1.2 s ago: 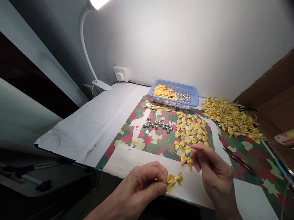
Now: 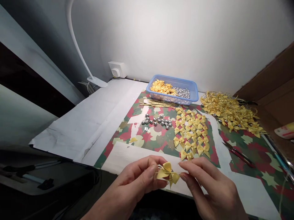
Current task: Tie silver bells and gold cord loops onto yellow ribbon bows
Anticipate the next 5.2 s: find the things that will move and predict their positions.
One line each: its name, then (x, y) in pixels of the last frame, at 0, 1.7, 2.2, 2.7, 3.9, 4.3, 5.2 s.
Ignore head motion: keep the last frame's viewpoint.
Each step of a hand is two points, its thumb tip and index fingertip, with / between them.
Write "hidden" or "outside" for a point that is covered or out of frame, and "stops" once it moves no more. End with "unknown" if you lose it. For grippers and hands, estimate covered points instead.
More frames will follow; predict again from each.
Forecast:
yellow ribbon bow with silver bell and gold loop: (168, 174) (170, 166) (164, 169) (166, 176) (165, 165) (163, 165) (163, 164)
left hand: (158, 162)/(165, 165) (159, 188)/(168, 195) (150, 171)/(156, 179) (150, 175)/(155, 187) unknown
right hand: (188, 174)/(180, 169) (171, 172)/(169, 192) (167, 194)/(168, 191) (171, 163)/(168, 177) (170, 158)/(165, 169) (169, 159)/(164, 169) (165, 153)/(166, 167)

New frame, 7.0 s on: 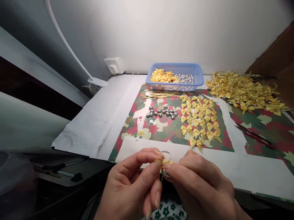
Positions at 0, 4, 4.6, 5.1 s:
yellow ribbon bow with silver bell and gold loop: (166, 167) (170, 161) (174, 167) (170, 164)
left hand: (167, 159)/(161, 163) (164, 163)/(161, 147) (175, 166)/(174, 177) (169, 163)/(174, 173)
right hand: (178, 178)/(167, 174) (171, 155)/(184, 170) (169, 157)/(176, 166) (181, 147)/(174, 139)

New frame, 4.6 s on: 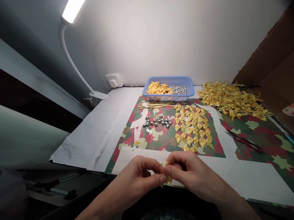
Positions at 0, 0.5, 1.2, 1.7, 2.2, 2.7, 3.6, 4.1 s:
yellow ribbon bow with silver bell and gold loop: (167, 175) (164, 173) (169, 169) (164, 166) (173, 176) (175, 180) (168, 170) (182, 158)
sewing needle with thin yellow thread: hidden (171, 156) (183, 156) (215, 157) (247, 158) (257, 136) (278, 147) (291, 154)
left hand: (168, 175)/(169, 186) (163, 172)/(168, 182) (169, 170)/(170, 182) (160, 166)/(164, 176) (173, 175)/(168, 161) (169, 174)/(177, 182) (163, 172)/(166, 171) (183, 165)/(187, 174)
right hand: (163, 166)/(169, 174) (172, 155)/(166, 147) (188, 151)/(183, 158) unknown

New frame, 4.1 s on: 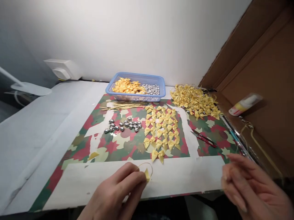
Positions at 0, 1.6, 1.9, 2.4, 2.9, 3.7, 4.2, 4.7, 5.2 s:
yellow ribbon bow with silver bell and gold loop: (147, 174) (132, 176) (132, 178) (130, 182) (125, 171) (121, 169) (124, 190) (125, 189) (126, 188)
sewing needle with thin yellow thread: (233, 156) (130, 185) (135, 178) (138, 175) (141, 172) (129, 183) (156, 149) (154, 152) hidden
left hand: (147, 184)/(149, 195) (133, 183)/(133, 200) (127, 188)/(129, 205) (130, 177)/(132, 192) (126, 170)/(123, 185) (122, 170)/(117, 186) (118, 182)/(123, 194) (120, 181)/(124, 192) (119, 179)/(121, 198)
right hand: (230, 166)/(228, 157) (135, 187)/(126, 194) (145, 183)/(135, 183) (141, 182)/(129, 181) (148, 163)/(146, 169) (131, 180)/(134, 182) (151, 148)/(153, 148) (153, 154)/(155, 155) (127, 183)/(134, 191)

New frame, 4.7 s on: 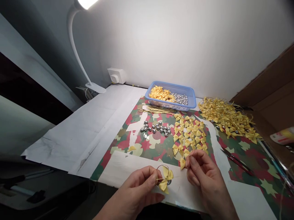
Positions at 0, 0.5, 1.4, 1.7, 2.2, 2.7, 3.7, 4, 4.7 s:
yellow ribbon bow with silver bell and gold loop: (166, 179) (166, 179) (171, 179) (166, 176) (165, 179) (166, 177) (177, 195) (175, 187) (172, 187)
sewing needle with thin yellow thread: (189, 155) hidden hidden (176, 186) (184, 176) (185, 174) hidden hidden hidden
left hand: (163, 171)/(164, 182) (164, 169)/(163, 186) (164, 160)/(159, 180) (157, 159)/(154, 177) (165, 174)/(160, 169) (170, 180)/(167, 187) unknown
right hand: (190, 156)/(188, 158) (168, 175)/(169, 185) (174, 172)/(175, 189) (174, 183)/(174, 194) (181, 183)/(179, 197) (181, 183)/(178, 194) (188, 196)/(184, 210) (178, 192)/(184, 207) (182, 185)/(177, 196)

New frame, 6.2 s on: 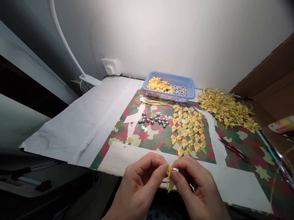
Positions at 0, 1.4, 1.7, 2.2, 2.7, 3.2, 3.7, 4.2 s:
yellow ribbon bow with silver bell and gold loop: (170, 176) (169, 163) (165, 163) (177, 164) (165, 162) (154, 172) (153, 165) (157, 175)
red-handled thread snips: (233, 149) (233, 149) (233, 149) (230, 146) (197, 161) (172, 165) (174, 167) (180, 176)
sewing needle with thin yellow thread: hidden (183, 157) (197, 164) (208, 173) hidden hidden hidden hidden
left hand: (165, 164)/(167, 174) (165, 157)/(163, 170) (165, 157)/(160, 167) (177, 156)/(171, 161) (165, 153)/(162, 157) (156, 158)/(157, 166) (154, 156)/(152, 160) (157, 161)/(160, 170)
right hand: (175, 171)/(172, 177) (185, 154)/(176, 158) (201, 166)/(192, 167) (231, 146)/(228, 143) (202, 164)/(191, 159) (175, 175)/(169, 153) (174, 182)/(169, 157) (167, 174)/(162, 178)

